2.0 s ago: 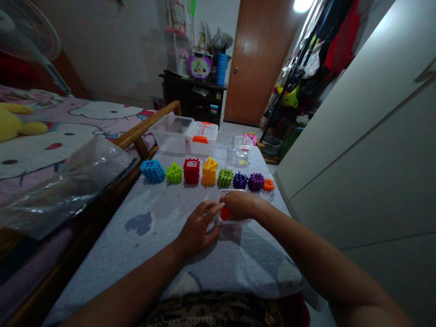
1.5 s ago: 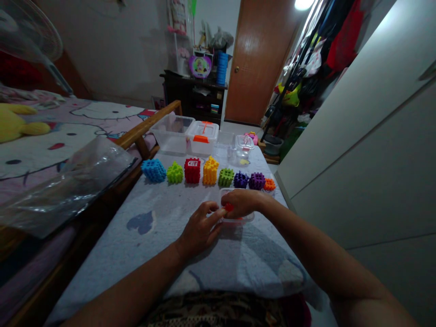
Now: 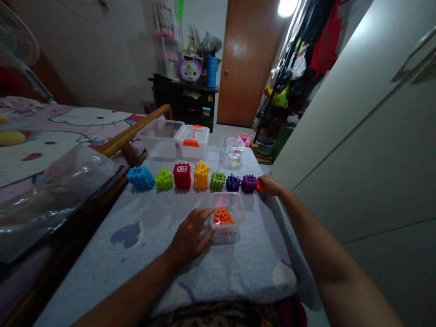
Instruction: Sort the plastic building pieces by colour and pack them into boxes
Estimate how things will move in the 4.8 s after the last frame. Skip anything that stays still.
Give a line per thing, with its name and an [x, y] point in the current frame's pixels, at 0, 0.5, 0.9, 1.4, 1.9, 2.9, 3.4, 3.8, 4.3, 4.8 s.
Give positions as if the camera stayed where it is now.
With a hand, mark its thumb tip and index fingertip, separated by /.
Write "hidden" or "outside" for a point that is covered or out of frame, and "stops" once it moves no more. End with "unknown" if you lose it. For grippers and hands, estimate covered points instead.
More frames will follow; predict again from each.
small clear plastic tub: [225, 214] [225, 214] [225, 214] [225, 214] [225, 214] [227, 216] [264, 207] [276, 199] [273, 195] [268, 193]
orange building pieces: [223, 217] [223, 217] [223, 217] [223, 217] [223, 217] [222, 220] [259, 209] [271, 198] [269, 197] [266, 198]
orange building pieces: [260, 184] [255, 182] [224, 210] [222, 208] [224, 211] [227, 214] [263, 205] [274, 195] [271, 193] [269, 193]
left hand: [210, 229]/[215, 211] [211, 229]/[216, 210] [209, 230]/[216, 211] [208, 231]/[216, 211] [208, 231]/[217, 212] [219, 230]/[214, 205] [252, 224]/[250, 201] [266, 222]/[268, 201] [241, 217]/[246, 201] [221, 213]/[228, 209]
right hand: [260, 193]/[258, 185] [255, 193]/[249, 179] [228, 218]/[224, 207] [222, 217]/[222, 205] [227, 211]/[223, 209] [239, 223]/[237, 209] [275, 205]/[271, 202] [286, 193]/[282, 194] [284, 191]/[280, 192] [273, 170]/[270, 169]

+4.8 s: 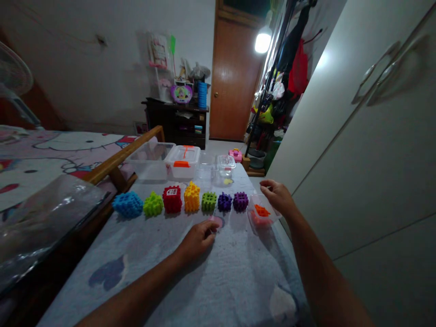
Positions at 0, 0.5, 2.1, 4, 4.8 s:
clear box with pink latches: [225, 170] [225, 170] [235, 164] [203, 240] [202, 240]
clear plastic lid with handle: [225, 161] [225, 161] [235, 157] [203, 233] [203, 232]
left hand: [213, 237]/[221, 231] [221, 219]/[225, 215] [232, 159]/[233, 161] [182, 223]/[184, 225] [178, 228]/[183, 225]
right hand: [262, 187]/[259, 185] [236, 174]/[230, 174] [241, 171]/[236, 168] [223, 221]/[217, 225] [222, 220]/[218, 226]

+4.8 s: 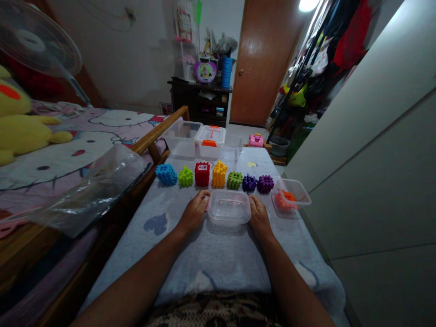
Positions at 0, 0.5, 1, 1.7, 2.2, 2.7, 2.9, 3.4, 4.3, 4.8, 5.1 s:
clear plastic lid with handle: [229, 206] [226, 204] [248, 190] [265, 229] stops
purple building pieces: [266, 182] [266, 182] [266, 182] [266, 182] [264, 181] [262, 182] [262, 181] [256, 179] [235, 200] [223, 212] [226, 212]
left hand: [209, 198]/[212, 197] [222, 228]/[213, 184] [221, 223]/[215, 186] [218, 224]/[213, 186] [213, 208]/[211, 185] [214, 208]/[211, 185] [215, 211]/[211, 186] [216, 221]/[210, 183] [207, 210]/[212, 184] [209, 206]/[212, 183] [211, 202]/[213, 184]
right hand: [248, 198]/[244, 202] [238, 202]/[235, 197] [261, 197]/[254, 196] [277, 230]/[265, 221] [268, 191]/[263, 173] [268, 191]/[264, 181] [267, 190]/[263, 181] [257, 190]/[250, 178] [224, 214]/[221, 212] [226, 216]/[223, 217] [229, 214]/[226, 214]

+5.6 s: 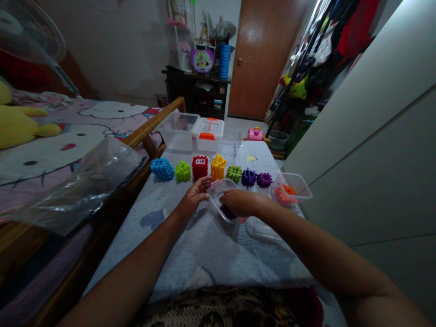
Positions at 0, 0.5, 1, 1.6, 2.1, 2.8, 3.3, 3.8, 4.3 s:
purple building pieces: [264, 180] [262, 180] [261, 181] [263, 180] [260, 180] [247, 172] [221, 196] stops
left hand: [210, 197]/[212, 179] [211, 195]/[213, 179] [215, 191]/[215, 181] [216, 191]/[216, 181] [213, 189]/[213, 180] [212, 190]/[211, 183] [213, 192]/[214, 186] stops
right hand: [231, 211]/[226, 210] [241, 191]/[235, 192] [267, 190]/[259, 179] [269, 183]/[259, 171] [265, 190]/[257, 179] [253, 181]/[245, 169] [220, 190]/[218, 187] [221, 190]/[219, 187] [224, 204]/[215, 191]

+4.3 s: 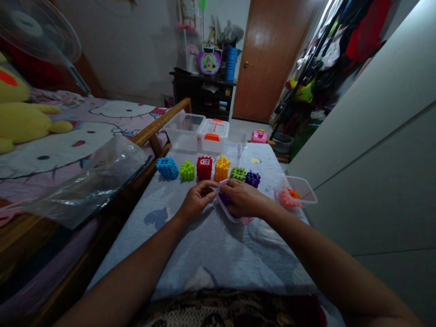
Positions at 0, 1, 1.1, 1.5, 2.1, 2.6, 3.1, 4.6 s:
right hand: [227, 205]/[219, 192] [233, 191]/[230, 185] [235, 190]/[231, 184] [235, 188]/[232, 188] [227, 200]/[229, 195] [229, 201]/[225, 196] [236, 203]/[233, 203] [233, 202]/[231, 200]

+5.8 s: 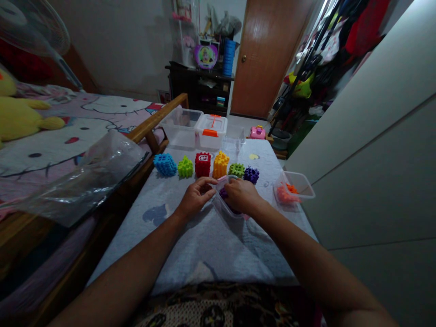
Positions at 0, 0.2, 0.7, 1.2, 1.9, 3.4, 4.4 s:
clear box with pink latches: [231, 200] [231, 200] [233, 199] [232, 205] [232, 204] [224, 209] [226, 212]
clear plastic lid with handle: [262, 229] [262, 229] [262, 229] [262, 229] [273, 228] [228, 203] [227, 206]
purple building pieces: [224, 193] [223, 193] [225, 196] [226, 199] [226, 199] [220, 202] [220, 205]
right hand: [227, 193]/[228, 193] [224, 190]/[225, 192] [224, 188]/[224, 190] [261, 200]/[262, 204] [268, 235]/[264, 216] [226, 230]/[227, 209] [229, 222]/[228, 194]

